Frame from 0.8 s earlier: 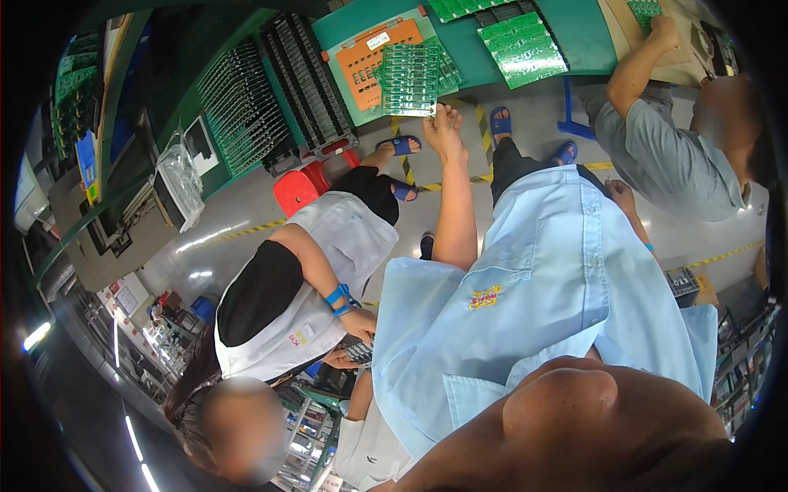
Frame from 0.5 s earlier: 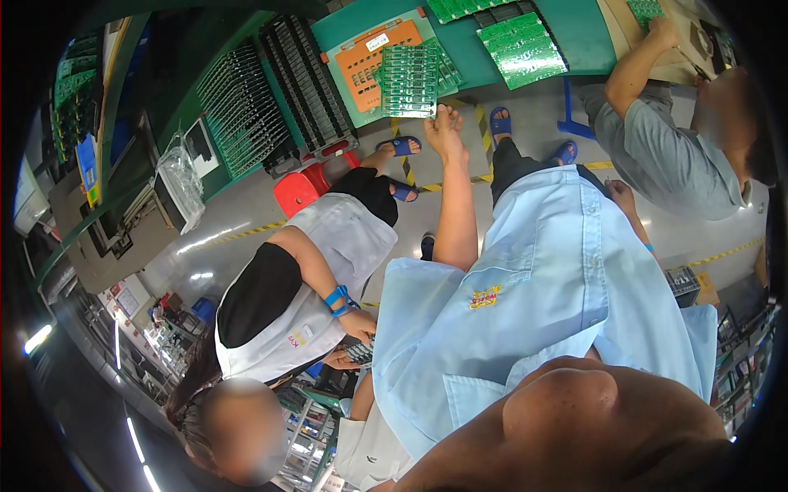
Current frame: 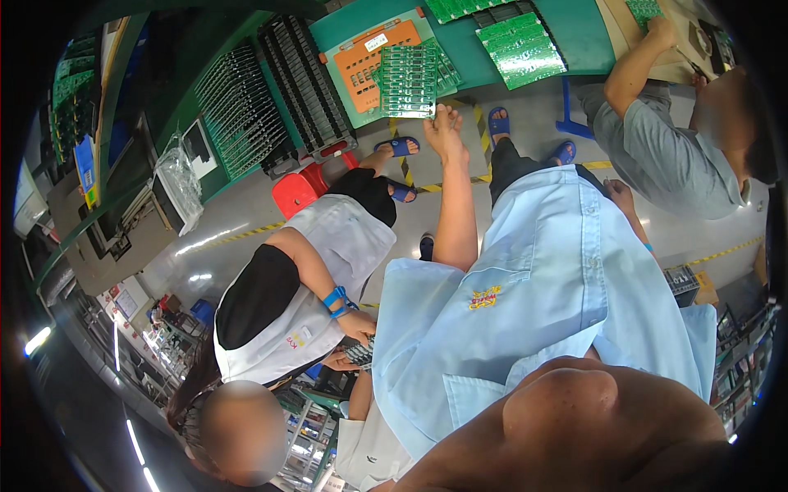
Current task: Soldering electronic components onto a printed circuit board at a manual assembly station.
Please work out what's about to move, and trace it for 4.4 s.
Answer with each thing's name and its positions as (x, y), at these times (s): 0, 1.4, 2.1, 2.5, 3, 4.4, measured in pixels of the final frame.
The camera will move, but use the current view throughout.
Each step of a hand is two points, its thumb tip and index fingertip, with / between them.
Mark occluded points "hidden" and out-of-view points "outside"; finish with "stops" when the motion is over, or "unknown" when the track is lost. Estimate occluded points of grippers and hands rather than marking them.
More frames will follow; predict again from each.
left hand: (439, 108)/(439, 108) (438, 107)/(437, 106) (442, 108)/(438, 107) (486, 111)/(493, 122) (412, 115)/(368, 111) (626, 259)/(604, 243)
right hand: (606, 181)/(606, 188) (606, 182)/(605, 190) (605, 183)/(605, 190) (605, 181)/(604, 188) (604, 183)/(603, 190) (621, 207)/(616, 214)

